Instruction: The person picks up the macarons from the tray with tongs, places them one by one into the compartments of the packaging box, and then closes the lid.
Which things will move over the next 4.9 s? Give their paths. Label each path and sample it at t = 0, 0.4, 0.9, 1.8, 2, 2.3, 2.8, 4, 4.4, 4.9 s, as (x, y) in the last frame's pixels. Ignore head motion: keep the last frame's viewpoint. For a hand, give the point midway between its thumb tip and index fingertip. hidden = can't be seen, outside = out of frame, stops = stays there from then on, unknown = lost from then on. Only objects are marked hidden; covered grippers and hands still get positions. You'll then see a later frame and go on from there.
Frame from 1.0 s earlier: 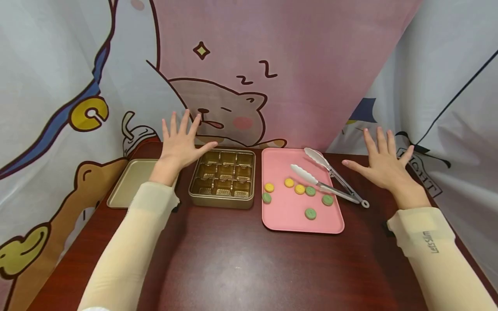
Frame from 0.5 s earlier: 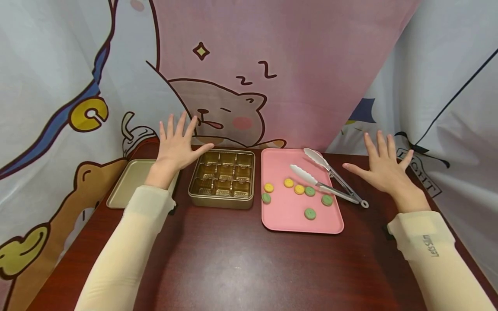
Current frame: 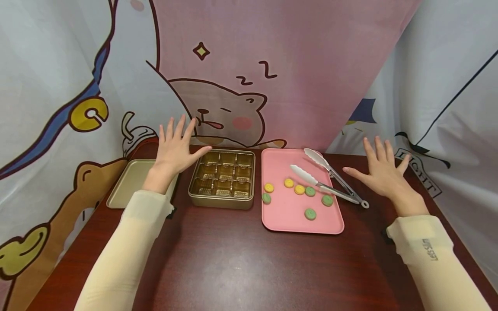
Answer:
left hand: (208, 132) (205, 136) (203, 142) (204, 155) (203, 160) (203, 167) (201, 177) stops
right hand: (362, 152) (359, 158) (353, 168) (346, 176) (345, 178) (343, 179) (341, 181) (338, 182) (339, 182) (345, 184)

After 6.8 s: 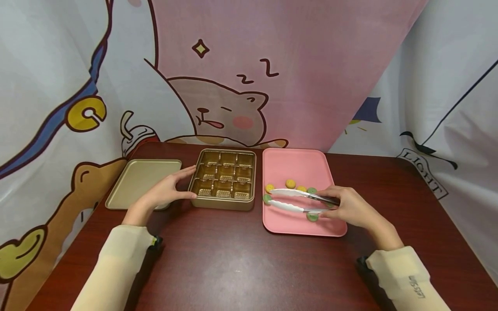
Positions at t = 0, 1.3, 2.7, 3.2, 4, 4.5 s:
metal tongs with white tips: (306, 203) (303, 202) (296, 194) (287, 191) stops
green macaron: (267, 200) (268, 197) (260, 187) (252, 186) (245, 191) (243, 196)
right hand: (323, 206) (318, 204) (313, 197) (306, 195) (297, 193) (301, 194)

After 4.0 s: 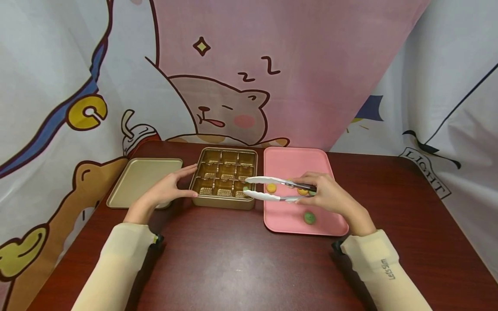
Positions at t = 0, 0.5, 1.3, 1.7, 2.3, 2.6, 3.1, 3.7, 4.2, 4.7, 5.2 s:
metal tongs with white tips: (282, 190) (286, 190) (310, 196) (325, 205) (344, 217) (349, 222) (349, 225) (348, 224) (348, 224) (347, 221) (343, 215)
green macaron: (310, 218) (310, 218) (310, 218) (310, 218) (310, 218) (310, 218) (310, 218) (310, 217) (311, 216) (309, 214) (304, 207)
right hand: (299, 192) (303, 193) (327, 200) (342, 210) (362, 222) (367, 226) (368, 228) (368, 228) (367, 227) (365, 226) (361, 220)

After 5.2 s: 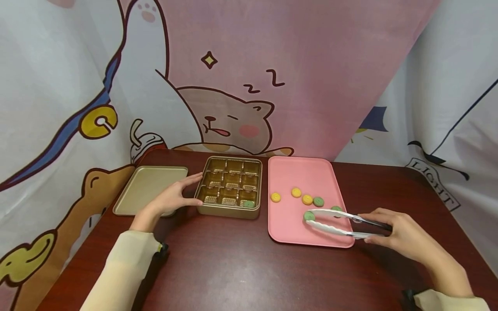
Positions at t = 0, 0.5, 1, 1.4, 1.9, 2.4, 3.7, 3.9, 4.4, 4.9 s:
metal tongs with white tips: (349, 225) (344, 218) (334, 207) (325, 200) (315, 190) (305, 187) (288, 186) (288, 186) (304, 189) (310, 201)
green macaron: (309, 216) (304, 208) (296, 199) (288, 192) (279, 180) (269, 178) (256, 180) (251, 189) stops
right hand: (367, 230) (361, 222) (353, 213) (344, 205) (334, 195) (323, 192) (306, 189) (307, 189) (322, 192) (327, 204)

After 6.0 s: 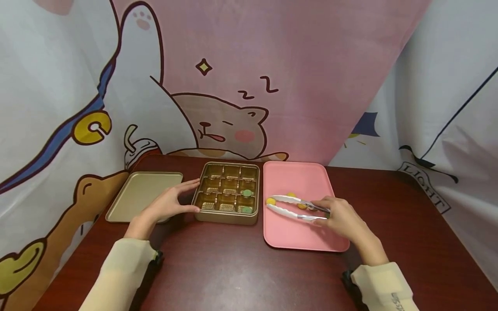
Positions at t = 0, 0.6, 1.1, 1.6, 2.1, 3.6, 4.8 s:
metal tongs with white tips: (300, 209) (302, 200) (291, 183) (281, 180) (280, 180) (323, 204) (321, 206)
yellow macaron: (270, 201) (271, 191) (260, 175) (252, 172) (249, 180) stops
right hand: (319, 213) (320, 205) (309, 187) (296, 183) (295, 181) (342, 209) (339, 212)

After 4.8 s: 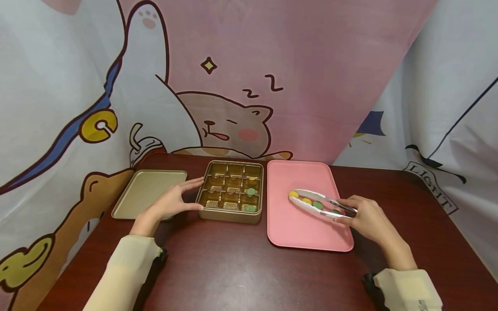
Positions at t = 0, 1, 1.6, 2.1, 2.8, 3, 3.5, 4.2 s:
metal tongs with white tips: (324, 206) (318, 199) (307, 193) (296, 186) (282, 180) (277, 179) (264, 176) (271, 174)
yellow macaron: (293, 194) (287, 187) (275, 181) (264, 175) (251, 170) (248, 169) (237, 169) (235, 177)
right hand: (343, 211) (338, 205) (325, 197) (314, 189) (298, 182) (294, 182) (280, 177) (285, 177)

